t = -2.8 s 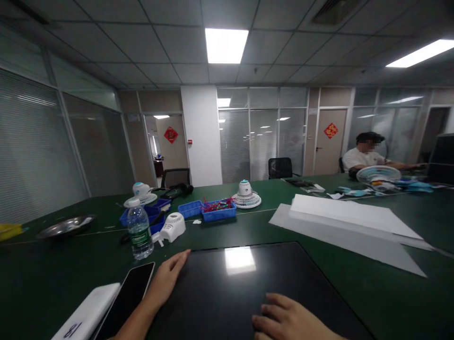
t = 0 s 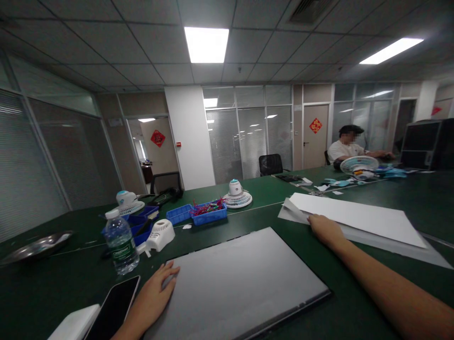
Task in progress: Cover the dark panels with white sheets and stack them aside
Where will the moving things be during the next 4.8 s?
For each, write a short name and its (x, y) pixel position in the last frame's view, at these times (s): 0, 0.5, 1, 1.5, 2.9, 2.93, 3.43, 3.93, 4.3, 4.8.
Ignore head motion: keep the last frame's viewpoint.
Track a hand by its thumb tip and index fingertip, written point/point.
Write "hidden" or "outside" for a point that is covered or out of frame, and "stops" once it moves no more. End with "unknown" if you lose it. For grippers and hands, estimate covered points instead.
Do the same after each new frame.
translucent white sheet: (355, 236) (330, 239) (238, 280) (237, 283) hidden hidden hidden hidden hidden hidden
opaque white sheet: (355, 216) (355, 216) (355, 216) (342, 219) (234, 276) (234, 276) (231, 274) (243, 276) stops
translucent white sheet: hidden (418, 244) (418, 244) (418, 244) (418, 244) (418, 244) (418, 244) (353, 220) (355, 226) (263, 261)
left hand: (175, 278)/(178, 269) (169, 284)/(176, 272) (178, 281)/(175, 268) (178, 281)/(175, 268) (165, 262)/(174, 263) (167, 264)/(174, 262) (173, 278)/(174, 263) (167, 282)/(173, 262) (171, 278)/(173, 263) (172, 272)/(175, 266)
right hand: (307, 225)/(309, 220) (282, 224)/(284, 226) outside (321, 226)/(326, 222) (270, 318)/(280, 312) (270, 319)/(280, 312) (282, 319)/(266, 285) (319, 223)/(322, 214) (319, 223)/(317, 227) (263, 294)/(268, 296)

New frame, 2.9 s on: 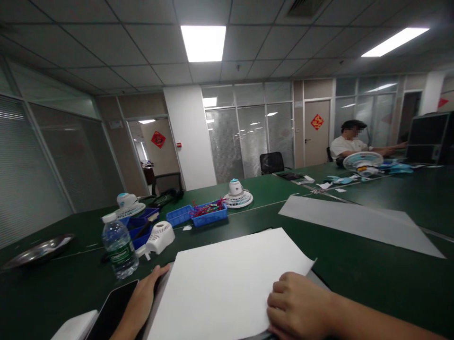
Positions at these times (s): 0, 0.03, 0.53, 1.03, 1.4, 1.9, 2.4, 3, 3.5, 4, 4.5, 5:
dark flat panel: hidden hidden hidden hidden hidden hidden hidden hidden hidden hidden (254, 316) (236, 300)
opaque white sheet: (231, 283) (231, 283) (229, 280) (242, 280) (242, 280) (242, 280) (242, 280) (236, 289) (235, 286) (235, 286) (240, 271) (240, 261)
translucent white sheet: (358, 222) (358, 222) (358, 222) (359, 220) (361, 227) (262, 266) (235, 281) (239, 283) (235, 283) (235, 283) (240, 269) (240, 259)
left hand: (161, 267)/(172, 267) (164, 269)/(171, 267) (170, 284)/(171, 268) (163, 288)/(170, 266) (168, 284)/(171, 267) (169, 277)/(173, 271) (170, 288)/(172, 269) (170, 285)/(175, 265) (175, 289)/(180, 267) (171, 292)/(178, 268) (173, 290)/(181, 271) (180, 289)/(185, 272)
right hand: (270, 329)/(281, 322) (270, 331)/(280, 323) (282, 334)/(265, 294) (322, 224)/(325, 214) (322, 224)/(320, 227) (263, 302)/(268, 304) (268, 270)/(261, 265) (282, 248)/(279, 239) (277, 259)/(272, 237) (257, 335)/(237, 316) (286, 315)/(262, 298) (273, 275)/(267, 272)

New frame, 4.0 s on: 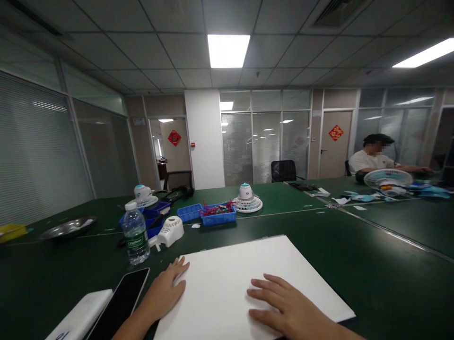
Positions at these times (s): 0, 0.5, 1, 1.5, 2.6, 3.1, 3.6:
dark flat panel: hidden (269, 316) (252, 299) (264, 270) hidden (347, 228) (346, 224)
opaque white sheet: (245, 288) (252, 274) (251, 264) (276, 247) hidden hidden hidden
translucent white sheet: (245, 285) (252, 272) (251, 262) (275, 245) hidden hidden hidden
left hand: (183, 284)/(190, 262) (186, 281)/(194, 265) (192, 282)/(197, 266) (188, 274)/(191, 258) (186, 269)/(190, 267) stops
right hand: (269, 338)/(249, 316) (303, 323)/(277, 302) (288, 282)/(283, 277) (310, 256)/(299, 250) unknown

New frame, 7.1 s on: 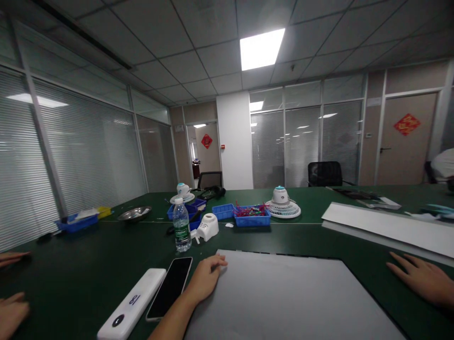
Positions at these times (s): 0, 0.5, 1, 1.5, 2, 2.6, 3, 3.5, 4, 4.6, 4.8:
translucent white sheet: (383, 241) (383, 241) (383, 241) (435, 261) outside (288, 298) (288, 309) (289, 310) (283, 306) (288, 300) (288, 300)
opaque white sheet: (390, 227) (390, 227) (390, 227) (390, 227) (390, 227) (390, 227) (390, 227) (390, 227) (390, 227) outside outside
left hand: (223, 268)/(229, 265) (222, 269)/(230, 265) (222, 269)/(229, 265) (227, 265)/(232, 263) (223, 270)/(229, 266) (225, 262)/(230, 259) (217, 254)/(222, 251) (224, 276)/(227, 258) (226, 279)/(227, 257) (232, 273)/(231, 256) (230, 273)/(230, 256)

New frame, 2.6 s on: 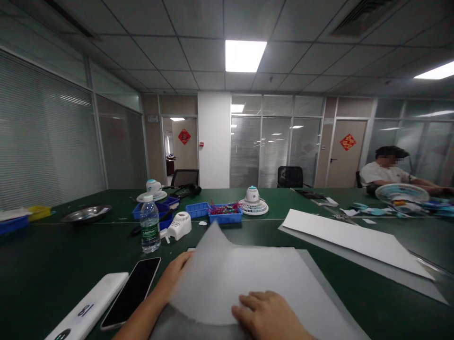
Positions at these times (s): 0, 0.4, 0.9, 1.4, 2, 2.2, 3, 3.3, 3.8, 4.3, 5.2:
translucent white sheet: (248, 279) (248, 289) (249, 290) (245, 289) (251, 285) (251, 285) (251, 285) hidden hidden hidden hidden
opaque white sheet: (351, 238) (351, 238) (351, 238) (351, 238) (365, 246) (367, 248) (255, 283) (252, 279) stops
translucent white sheet: (376, 270) (376, 270) (376, 270) (376, 270) (376, 270) (376, 270) (376, 270) (376, 270) (375, 257) (284, 276) (258, 279)
left hand: (195, 257)/(200, 254) (188, 250)/(193, 247) (194, 271)/(198, 254) (195, 274)/(198, 253) (202, 267)/(202, 252) (200, 267)/(201, 252) (198, 270)/(199, 253) (200, 272)/(206, 257) (196, 274)/(205, 256) (202, 259)/(201, 264) (194, 269)/(201, 253)
right hand: (242, 327)/(237, 313) outside/(224, 323) outside/(225, 331) (289, 261)/(280, 250) (348, 253)/(349, 256) (347, 252)/(350, 259) (270, 325)/(265, 323) (317, 251)/(315, 241) (332, 245)/(332, 250) (275, 305)/(278, 309) (280, 330)/(264, 312)

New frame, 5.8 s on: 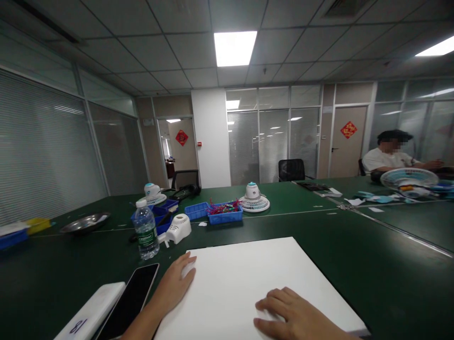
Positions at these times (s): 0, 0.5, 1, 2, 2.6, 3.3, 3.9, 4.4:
dark flat panel: hidden hidden (256, 325) (257, 296) (354, 246) (363, 231) (330, 280) (254, 298)
opaque white sheet: (248, 286) (248, 286) (253, 276) (261, 263) hidden hidden (360, 232) (360, 232)
translucent white sheet: (248, 284) (248, 284) (253, 274) (261, 261) hidden hidden (364, 212) (364, 212)
right hand: outside/(254, 327) (268, 335)/(259, 323) (293, 328)/(276, 324) (303, 280)/(291, 275) (371, 230)/(365, 225) (359, 213)/(349, 209) (363, 275)/(340, 265) outside/(274, 319)

